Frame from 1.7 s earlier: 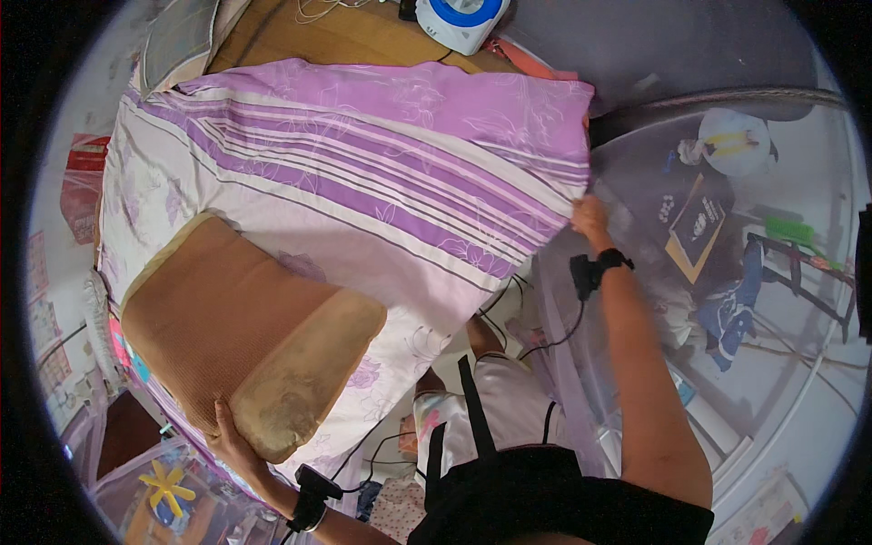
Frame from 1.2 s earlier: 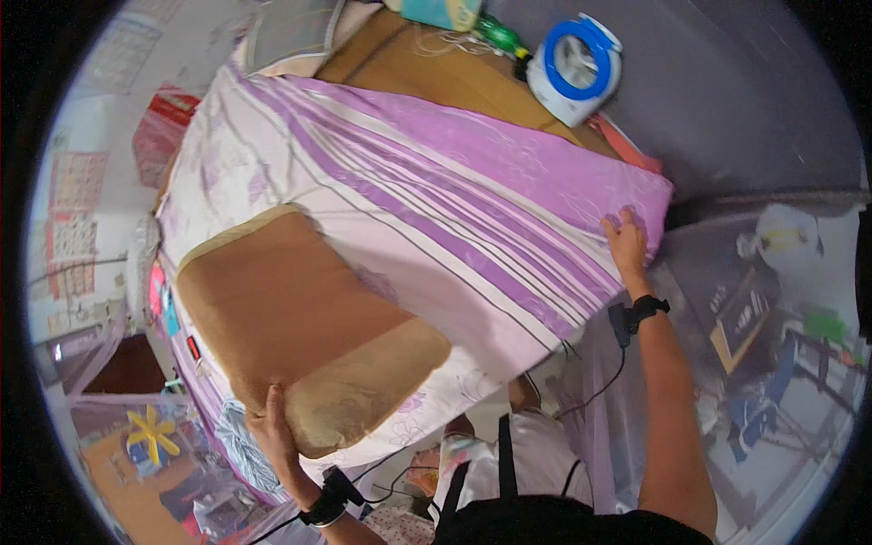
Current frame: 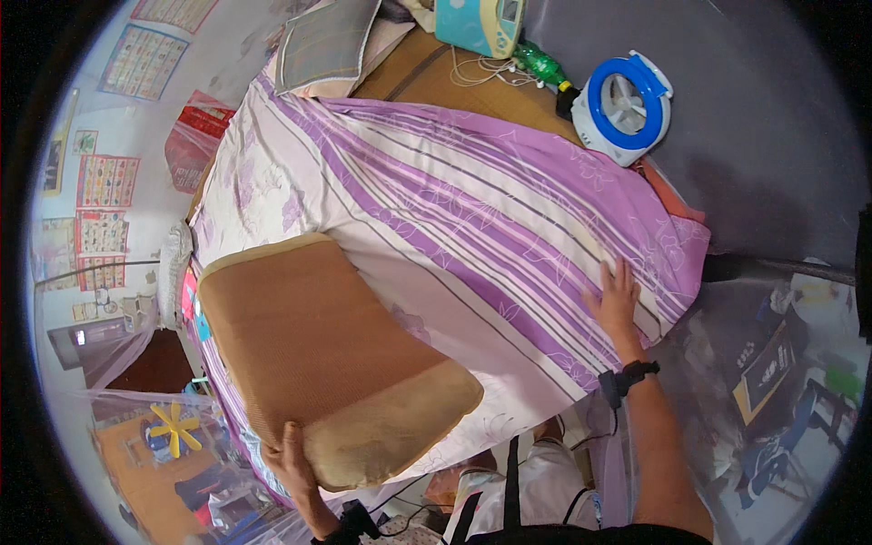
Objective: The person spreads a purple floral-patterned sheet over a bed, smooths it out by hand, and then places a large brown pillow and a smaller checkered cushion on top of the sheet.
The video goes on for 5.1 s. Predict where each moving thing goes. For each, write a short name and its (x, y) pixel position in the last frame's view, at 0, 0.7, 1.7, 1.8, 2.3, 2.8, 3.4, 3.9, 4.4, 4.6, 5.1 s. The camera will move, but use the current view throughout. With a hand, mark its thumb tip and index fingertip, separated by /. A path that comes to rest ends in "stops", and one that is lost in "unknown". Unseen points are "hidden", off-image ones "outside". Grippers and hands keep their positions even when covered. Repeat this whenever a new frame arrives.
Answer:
purple floral bed sheet: (375, 259) (323, 284) (330, 329) (329, 322) (333, 318) (334, 313) (338, 287) (340, 291) (350, 307) (349, 316) (285, 288)
large brown pillow: (327, 361) (466, 212) (476, 177) (476, 177) (476, 177) (460, 185) (462, 180) (463, 175) (450, 189) stops
left hand: (285, 419)/(277, 406) (461, 312)/(468, 311) (481, 398)/(455, 381) (471, 388)/(454, 375) (397, 275)/(368, 266) (398, 213)/(391, 209) (446, 209)/(452, 206) (466, 242)/(464, 226) (535, 312)/(530, 283) (544, 323)/(535, 291) (528, 451)/(527, 435)
right hand: (595, 279)/(611, 247) (585, 299)/(603, 264) (598, 285)/(614, 251) (595, 284)/(611, 256) (585, 234)/(595, 212) (535, 183)/(540, 156) unknown

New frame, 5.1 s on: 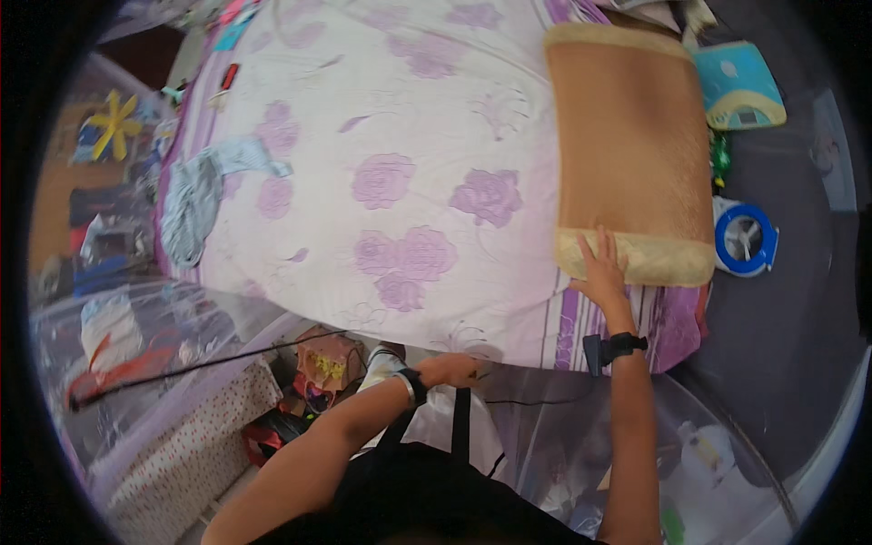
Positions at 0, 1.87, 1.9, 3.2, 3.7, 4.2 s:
sheer purple mosquito net: (157, 354) (205, 319) (205, 313) (108, 202) stops
left hand: (477, 381)/(480, 366) (302, 426)/(308, 426) (297, 421)/(302, 420) (185, 342)/(188, 342) (165, 320)/(169, 319) (160, 296)/(163, 296)
right hand: (573, 279)/(579, 232) (235, 328)/(230, 295) (235, 325)/(235, 294) (199, 259)/(214, 253) (197, 255)/(211, 259) (184, 293)/(193, 294)

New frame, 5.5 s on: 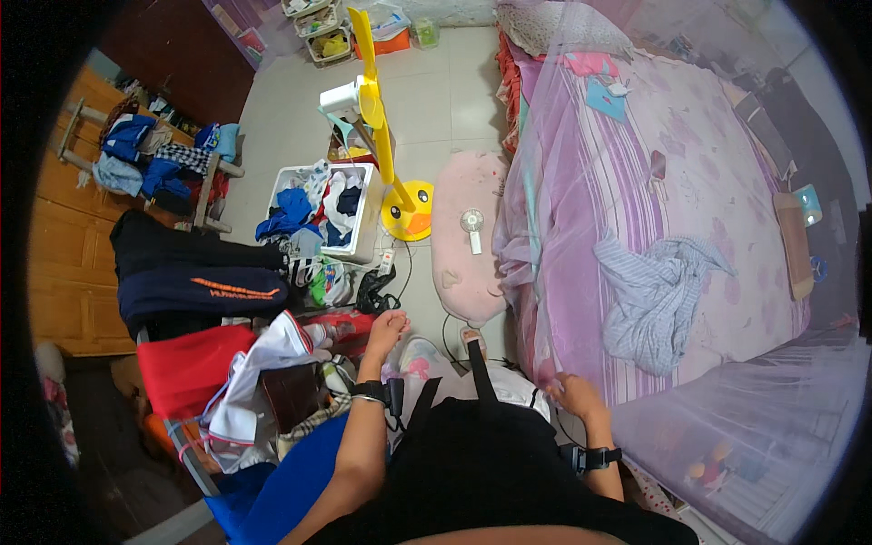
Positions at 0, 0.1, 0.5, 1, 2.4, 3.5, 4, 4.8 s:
yellow duck standing fan: (368, 102) (368, 102) (368, 102) (374, 92) (341, 89) (369, 95) stops
left hand: (401, 312)/(405, 311) (404, 291)/(407, 290) (354, 144)/(357, 136) (352, 104)/(348, 89) (333, 92)/(326, 93) (359, 103)/(335, 105) (352, 170)/(347, 189) (395, 82)/(397, 88)
right hand: (551, 385)/(558, 375) (548, 382)/(556, 373) (520, 328)/(532, 323) (486, 292)/(500, 297) (513, 87)/(517, 90) (455, 51)/(455, 54) (404, 36)/(406, 36) (439, 16)/(442, 21)

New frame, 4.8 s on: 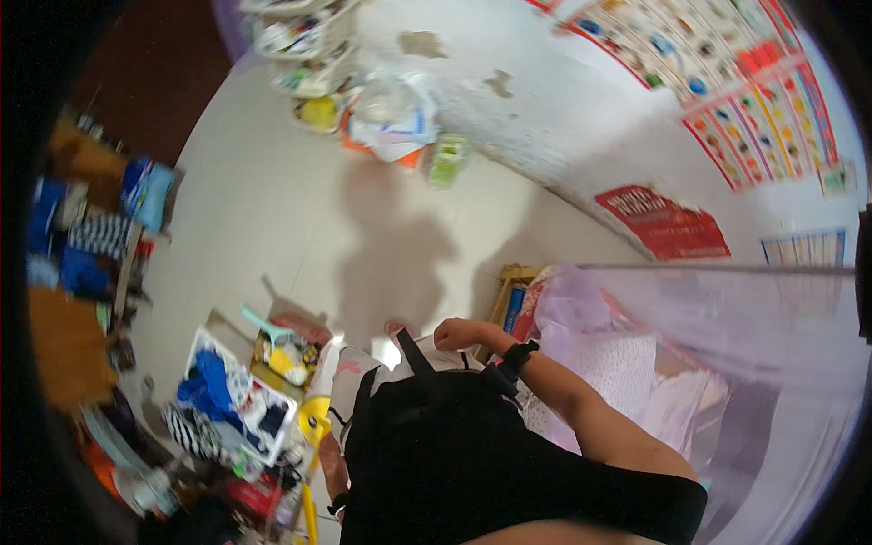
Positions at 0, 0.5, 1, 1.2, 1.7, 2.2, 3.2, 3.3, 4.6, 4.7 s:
sheer purple mosquito net: (708, 354) (708, 354) (708, 354) (708, 354) (708, 354) (708, 354) (708, 354) (708, 354) (733, 328) (755, 339)
left hand: (333, 434)/(335, 430) (318, 321)/(319, 322) (409, 115)/(407, 119) (566, 105)/(567, 107) (715, 155)/(727, 193) (744, 189)/(751, 207) (760, 280)/(759, 285) (758, 281)/(757, 285) unknown
right hand: (440, 345)/(441, 345) (483, 310)/(481, 313) (538, 237)/(534, 241) (538, 241)/(534, 246) (593, 196)/(591, 203) (646, 231)/(640, 234) (704, 322)/(700, 320) (709, 324)/(705, 322) (717, 407)/(711, 409) (707, 398)/(703, 399)

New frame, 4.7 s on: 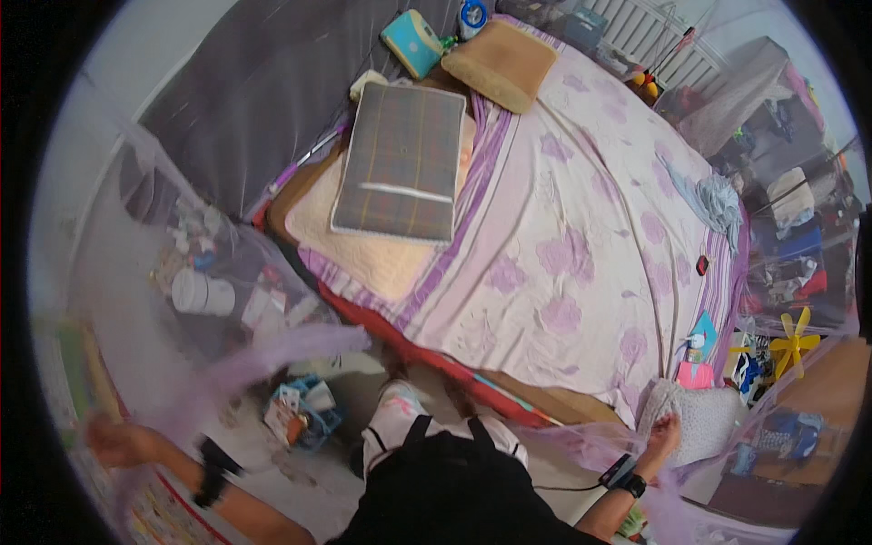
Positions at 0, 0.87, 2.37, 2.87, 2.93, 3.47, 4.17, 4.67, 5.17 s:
purple floral bed sheet: (572, 232) (572, 232) (572, 232) (572, 232) (572, 232) (572, 232) (572, 232) (572, 232) (543, 190)
gray checkered cushion: (401, 161) (401, 161) (375, 190) (380, 198) (380, 199) (372, 158) (686, 166) (548, 275) (531, 267)
peach quilted mat: (375, 252) (375, 252) (419, 108) (426, 108) (428, 108) (430, 105) (529, 182) (552, 205) (526, 223)
sheer purple mosquito net: (232, 375) (194, 335) stops
left hand: (95, 416)/(93, 415) (270, 365)/(272, 367) (319, 204)/(313, 201) (331, 195)/(319, 188) (332, 194)/(322, 190) (357, 137)/(358, 132) (545, 235)/(544, 210) (455, 226)/(455, 221) (342, 194)/(338, 185)
right hand: (676, 409)/(673, 406) (575, 333)/(571, 330) (438, 295)/(441, 295) (423, 312)/(425, 316) (423, 314)/(424, 318) (397, 285)/(399, 298) (498, 313)/(484, 303) (536, 314)/(530, 317) (486, 335)/(485, 337)

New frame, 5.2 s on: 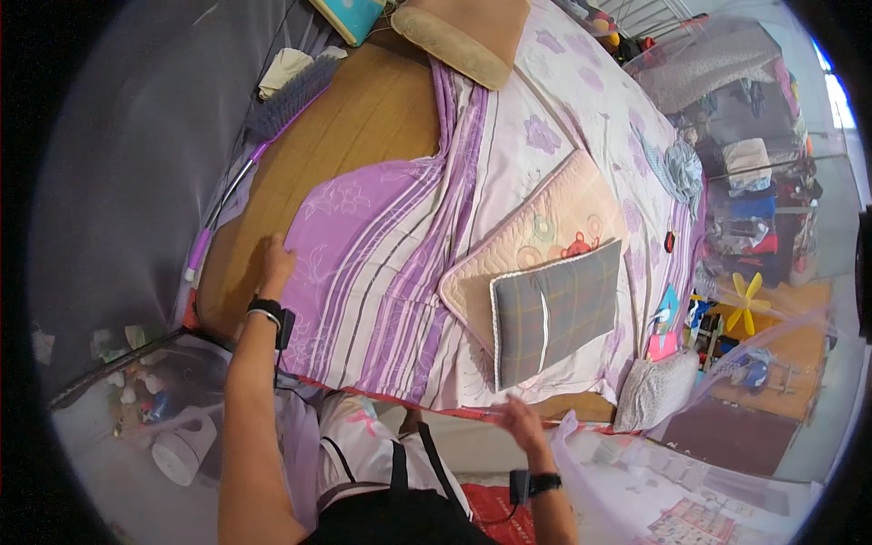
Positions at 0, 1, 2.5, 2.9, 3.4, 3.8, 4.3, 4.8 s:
purple floral bed sheet: (525, 177) (470, 166) (435, 235) (445, 252) (472, 234) (528, 210) (552, 191) (501, 187)
left hand: (290, 247)/(279, 233) (257, 256)/(253, 261) (244, 365)/(238, 370) (227, 370)/(221, 374) (201, 364)/(195, 369) (210, 370)/(204, 375) (223, 366)/(218, 371) (259, 292)/(252, 288)
right hand: (513, 398)/(506, 391) (481, 416)/(481, 409) (464, 416)/(466, 419) (452, 406)/(462, 387) (440, 424)/(441, 418) (438, 443)/(435, 440) (446, 417)/(451, 415) (432, 290)/(431, 299)

